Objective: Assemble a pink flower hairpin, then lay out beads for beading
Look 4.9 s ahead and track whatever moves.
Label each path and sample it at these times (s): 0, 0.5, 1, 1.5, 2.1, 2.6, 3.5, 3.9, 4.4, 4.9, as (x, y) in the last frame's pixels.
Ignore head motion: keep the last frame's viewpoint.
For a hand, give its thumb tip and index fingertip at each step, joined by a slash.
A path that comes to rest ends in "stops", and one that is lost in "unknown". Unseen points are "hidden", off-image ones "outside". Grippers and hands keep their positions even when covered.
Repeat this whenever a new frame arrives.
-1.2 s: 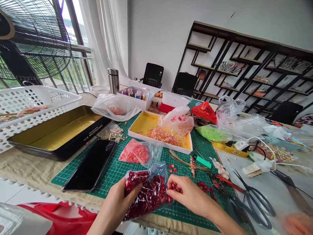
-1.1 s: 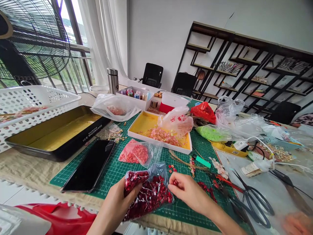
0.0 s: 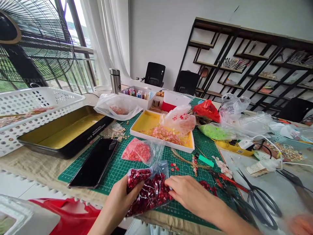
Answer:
right hand: (172, 192)/(171, 194) (174, 192)/(175, 194) (178, 186)/(181, 190) (181, 181)/(181, 188) (176, 196)/(166, 197) (172, 196)/(162, 186) (174, 186)/(176, 191) (189, 179)/(189, 185) (182, 215)/(177, 222) (186, 183)/(186, 190)

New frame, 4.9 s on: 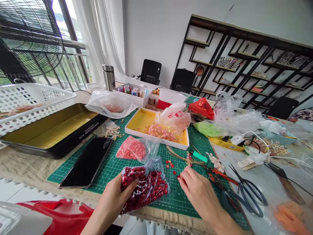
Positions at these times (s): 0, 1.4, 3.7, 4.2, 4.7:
clear bag of dark red beads: (146, 186) (144, 186) (254, 122) (241, 123) (241, 123)
right hand: (180, 178)/(180, 185) (176, 182)/(170, 185) (259, 111)/(261, 111) (246, 105)/(247, 112) (194, 213)/(192, 191)

